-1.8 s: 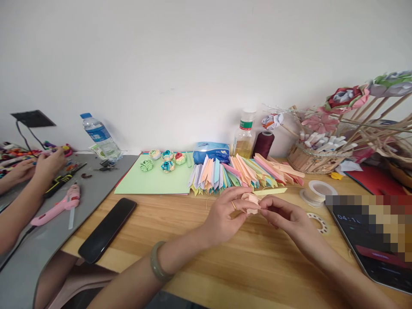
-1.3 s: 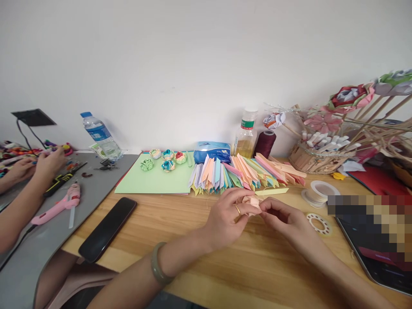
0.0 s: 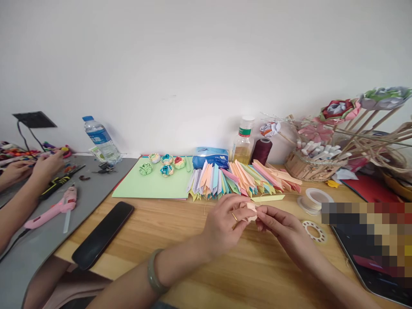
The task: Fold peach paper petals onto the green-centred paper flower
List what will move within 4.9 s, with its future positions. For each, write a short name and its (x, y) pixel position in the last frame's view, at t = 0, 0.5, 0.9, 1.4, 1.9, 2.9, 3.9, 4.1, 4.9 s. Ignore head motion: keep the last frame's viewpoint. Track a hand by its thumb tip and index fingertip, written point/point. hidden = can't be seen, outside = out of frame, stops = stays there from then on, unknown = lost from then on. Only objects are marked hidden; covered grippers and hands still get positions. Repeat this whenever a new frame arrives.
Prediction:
left hand: (247, 219)/(258, 216) (247, 218)/(257, 215) (245, 219)/(256, 216) (248, 223)/(258, 222) (247, 221)/(258, 220) (250, 223)/(257, 222) (249, 221)/(260, 217) (250, 225)/(260, 225) (255, 226)/(262, 229)
right hand: (257, 212)/(255, 222) (257, 213)/(259, 224) (259, 216)/(255, 218) (258, 222)/(264, 230) (258, 224)/(260, 226) (258, 218)/(258, 224) (260, 217)/(258, 219) (259, 218)/(260, 222) (258, 220)/(261, 226)

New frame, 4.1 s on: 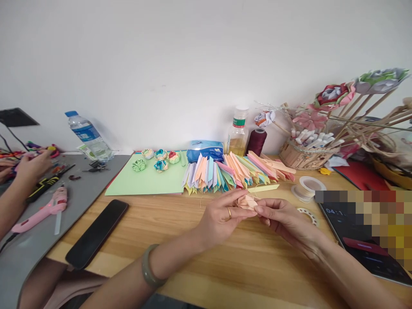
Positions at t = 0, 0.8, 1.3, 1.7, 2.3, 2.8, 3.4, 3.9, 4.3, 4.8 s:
peach paper flower with green centre: (248, 204) (249, 206) (248, 206) (249, 217) (240, 211) (237, 210) (239, 216) (241, 211) (239, 212) (240, 206)
left hand: (246, 215)/(255, 215) (250, 216)/(257, 219) (250, 219)/(249, 218) (240, 203)/(244, 202) (233, 194)/(242, 200) (230, 191)/(244, 201) (234, 192)/(245, 205) (236, 198)/(243, 197) (241, 203)/(243, 199) (245, 211)/(243, 196)
right hand: (254, 208)/(255, 212) (253, 210)/(256, 216) (257, 203)/(256, 210) (255, 203)/(252, 203) (251, 206)/(252, 215) (248, 211)/(253, 216) (246, 211)/(244, 211) (253, 207)/(245, 204) (252, 208)/(248, 211) (247, 207)/(247, 214)

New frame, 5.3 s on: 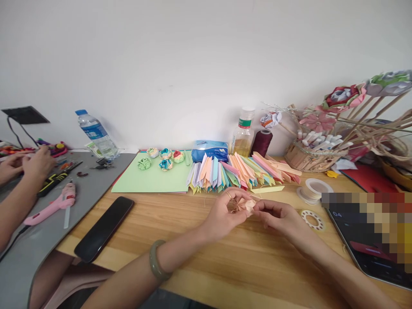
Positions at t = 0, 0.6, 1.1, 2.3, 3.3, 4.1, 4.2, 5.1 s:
left hand: (250, 212)/(251, 201) (251, 210)/(248, 195) (253, 214)/(248, 199) (253, 213)/(247, 197) (252, 214)/(245, 197) (248, 201)/(248, 202) (246, 200)/(245, 193) (249, 211)/(256, 200)
right hand: (251, 211)/(252, 217) (258, 206)/(253, 209) (252, 210)/(250, 215) (249, 210)/(250, 211) (254, 206)/(254, 216) (257, 220)/(253, 225) (258, 213)/(254, 216) (261, 207)/(258, 209)

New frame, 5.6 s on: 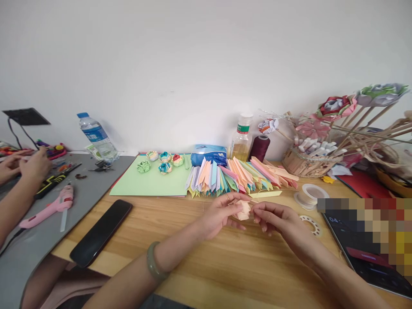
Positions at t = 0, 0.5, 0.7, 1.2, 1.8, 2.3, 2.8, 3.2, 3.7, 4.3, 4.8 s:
left hand: (244, 207)/(250, 201) (252, 216)/(255, 202) (250, 214)/(254, 202) (251, 215)/(255, 204) (252, 215)/(254, 210) (251, 216)/(257, 209) (250, 212)/(253, 205) (249, 210)/(252, 202) (248, 210)/(255, 203) (251, 215)/(257, 207) (250, 213)/(258, 209)
right hand: (252, 209)/(252, 217) (251, 212)/(251, 222) (253, 212)/(252, 223) (251, 213)/(252, 221) (250, 219)/(248, 222) (252, 217)/(252, 224) (251, 212)/(249, 216) (253, 212)/(250, 216) (250, 214)/(249, 219) stops

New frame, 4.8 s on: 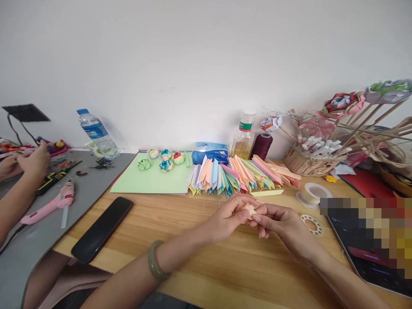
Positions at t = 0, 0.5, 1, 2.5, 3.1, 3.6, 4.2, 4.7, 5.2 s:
peach paper flower with green centre: (249, 211) (249, 212) (249, 212) (243, 222) (244, 223) (241, 225) (241, 222) (252, 214) (252, 212)
left hand: (252, 212)/(261, 208) (253, 213)/(261, 208) (254, 214)/(262, 210) (236, 195)/(259, 215) (239, 196)/(259, 224) (234, 192)/(252, 226) (233, 194)/(253, 228) (240, 193)/(244, 202) (246, 202)/(239, 201)
right hand: (252, 216)/(252, 222) (251, 219)/(251, 222) (248, 222)/(253, 225) (253, 210)/(247, 208) (254, 211)/(261, 221) (248, 217)/(252, 227) (252, 216)/(246, 214) (248, 219)/(245, 200) (247, 219)/(246, 200)

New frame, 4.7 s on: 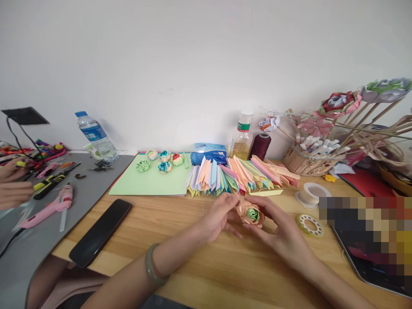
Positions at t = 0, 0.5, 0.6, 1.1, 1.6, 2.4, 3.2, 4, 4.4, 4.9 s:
peach paper flower with green centre: (251, 215) (251, 212) (251, 213) (251, 212) (251, 211) (247, 207) (245, 203) (248, 201) (249, 206) (243, 207)
left hand: (238, 194)/(243, 203) (244, 202)/(238, 202) (246, 204)/(237, 202) (245, 206)/(237, 207) (235, 201)/(234, 203) (238, 196)/(248, 198) (244, 206)/(238, 192) (240, 200)/(242, 192) (236, 204)/(243, 193) (243, 207)/(248, 196)
right hand: (246, 220)/(244, 201) (246, 220)/(245, 200) (246, 219)/(246, 200) (248, 219)/(247, 201) (247, 218)/(247, 198) (260, 218)/(259, 197) (260, 208)/(259, 206) (255, 213)/(259, 199) (262, 213)/(256, 202) (262, 216)/(258, 203)

